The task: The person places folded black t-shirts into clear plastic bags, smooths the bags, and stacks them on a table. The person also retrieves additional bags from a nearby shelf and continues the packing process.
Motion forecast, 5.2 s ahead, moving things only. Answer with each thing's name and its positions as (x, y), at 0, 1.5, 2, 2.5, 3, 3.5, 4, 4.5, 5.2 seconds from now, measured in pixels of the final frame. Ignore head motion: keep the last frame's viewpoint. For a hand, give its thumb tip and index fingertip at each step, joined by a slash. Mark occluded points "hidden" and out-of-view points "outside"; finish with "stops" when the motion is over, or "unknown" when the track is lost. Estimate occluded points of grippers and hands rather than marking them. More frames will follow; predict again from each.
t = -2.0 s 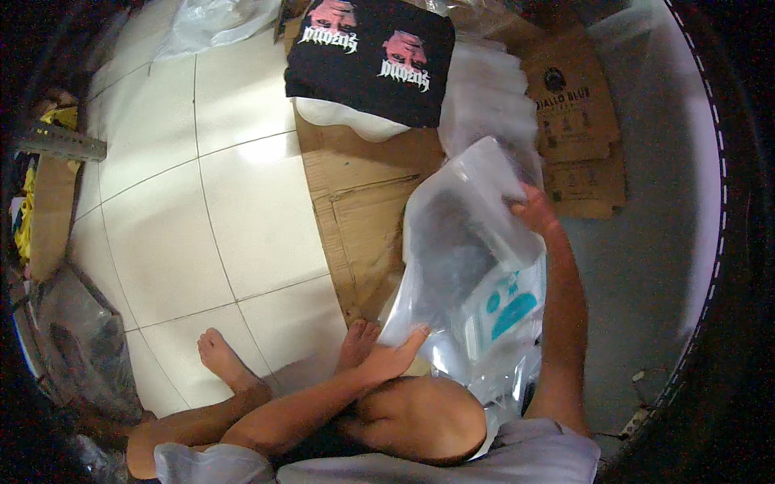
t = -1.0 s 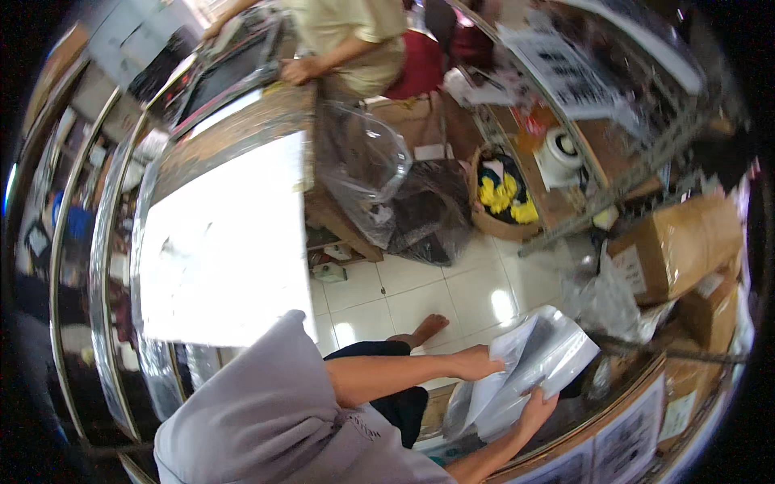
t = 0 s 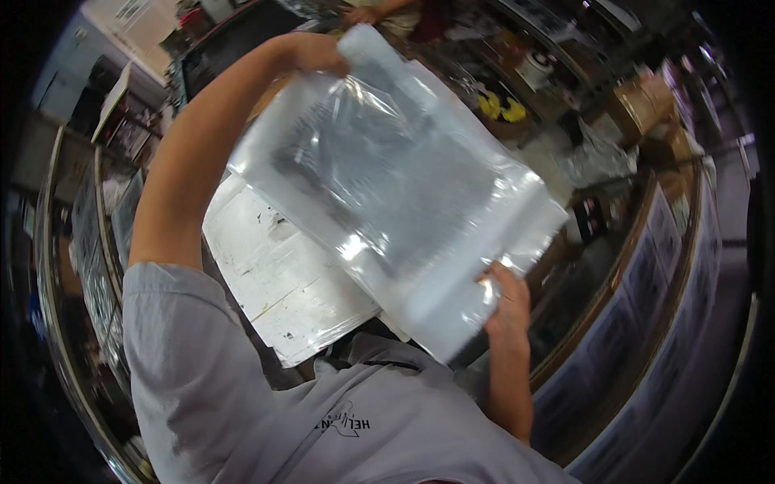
stack of clear plastic bags: (394, 188) (379, 189) (409, 200) (450, 164) hidden hidden hidden hidden hidden
left hand: (344, 75)/(334, 77) (343, 93)/(330, 73) (390, 90)/(392, 71) (589, 205)/(585, 194) (534, 248)/(527, 249) (550, 262)/(551, 255) (555, 278)/(553, 275) (556, 277)/(554, 276) (563, 294)/(557, 296)
right hand: (493, 266)/(492, 259) (429, 245)/(430, 243) (450, 265)/(451, 260) (521, 291)/(519, 293) (541, 279)/(541, 282) (591, 287)/(597, 288) (589, 289)/(597, 288) (597, 287)/(605, 281) (599, 276)/(603, 266)

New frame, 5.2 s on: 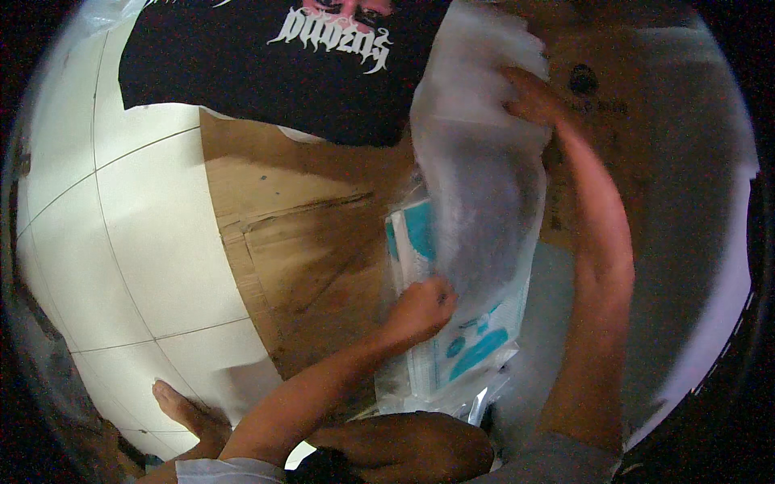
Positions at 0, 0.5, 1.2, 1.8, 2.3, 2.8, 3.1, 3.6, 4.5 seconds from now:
stack of clear plastic bags: (482, 212) (482, 212) (482, 212) (485, 213) (483, 215) (476, 209) (472, 209) (476, 218) (555, 279)
left hand: (454, 300)/(441, 301) (428, 248)/(402, 206) (442, 279)/(435, 248) (442, 287)/(435, 257) (437, 247)/(426, 214) (461, 131)/(432, 89) (464, 120)/(444, 81) (461, 137)/(477, 121) (486, 309)/(467, 218)
right hand: (509, 106)/(499, 71) (512, 107)/(502, 70) (500, 108)/(494, 70) (504, 113)/(509, 89) (513, 121)/(519, 104) (502, 118)/(511, 107) (500, 121)/(506, 106) (504, 117)/(504, 89) (629, 273)/(637, 270)

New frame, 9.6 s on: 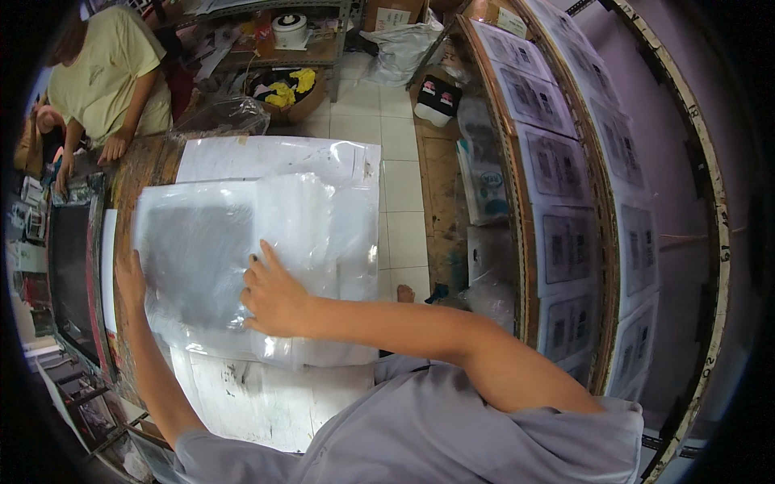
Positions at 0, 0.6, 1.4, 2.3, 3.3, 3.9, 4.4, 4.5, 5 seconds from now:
stack of clear plastic bags: (230, 264) (215, 257) stops
stack of clear plastic bags: hidden hidden (483, 138) (483, 138) (483, 144) (483, 145) (492, 152) (490, 150) (456, 160)
left hand: (131, 252)/(119, 249) (347, 171)/(338, 158) (416, 144)/(415, 146) (431, 166)/(429, 165) (432, 160)/(430, 160) (431, 162)/(429, 162) (439, 156)/(437, 156) (446, 152)/(443, 149) (429, 153)/(430, 148)
right hand: (249, 321)/(251, 293) (451, 176)/(448, 173) (470, 134)/(473, 134) (484, 117)/(479, 104) (486, 123)/(483, 113) (490, 124)/(485, 116) (507, 148)/(506, 137) (502, 143)/(504, 136) (466, 129)/(464, 117)

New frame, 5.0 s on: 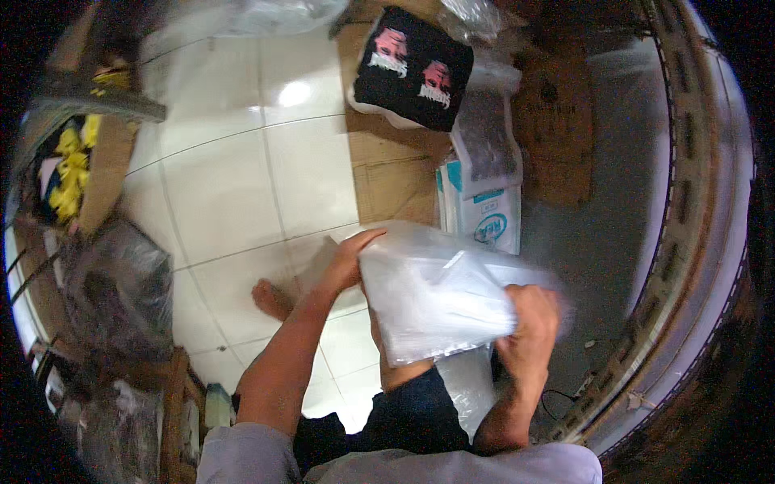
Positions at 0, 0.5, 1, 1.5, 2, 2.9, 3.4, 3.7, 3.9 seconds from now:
stack of clear plastic bags: (442, 290) (423, 466) hidden hidden outside hidden hidden hidden hidden
left hand: (382, 262)/(384, 234) (222, 365)/(206, 330) unknown
right hand: (497, 325)/(506, 295) outside unknown

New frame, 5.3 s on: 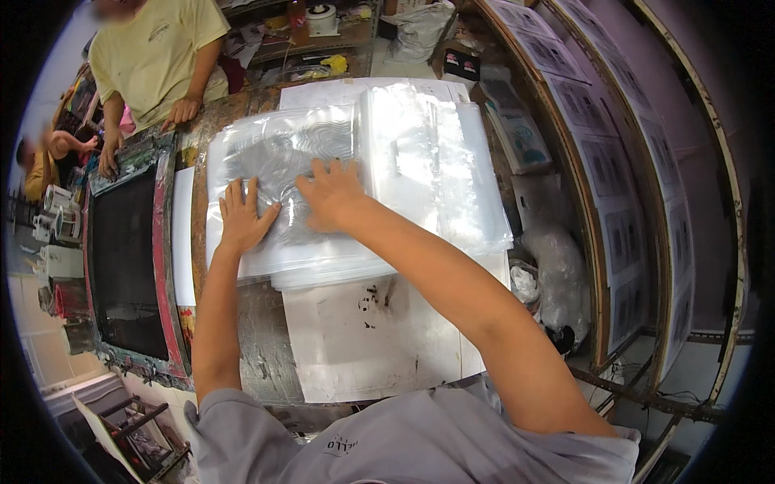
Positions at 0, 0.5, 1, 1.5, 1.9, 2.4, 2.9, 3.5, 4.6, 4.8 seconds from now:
stack of clear plastic bags: (321, 179) (324, 175) (332, 181) (332, 181) (327, 194) (311, 201) (298, 207) (326, 197) (391, 168) (391, 168)
left hand: (276, 208)/(250, 178) (281, 214)/(251, 176) (307, 228)/(288, 193) (316, 241)/(302, 193) (328, 276)/(331, 220) (339, 274)/(339, 223) (353, 278)/(349, 229) (350, 281)/(341, 231) (568, 201)/(560, 186) (542, 164)/(531, 153)
right hand: (315, 222)/(308, 182) (321, 231)/(314, 186) (367, 224)/(366, 184) (477, 220)/(479, 190) (339, 128)/(338, 102) (293, 126)/(299, 115) (301, 133)/(308, 122) (308, 195)/(303, 165) (526, 211)/(524, 214) (518, 162)/(516, 166)

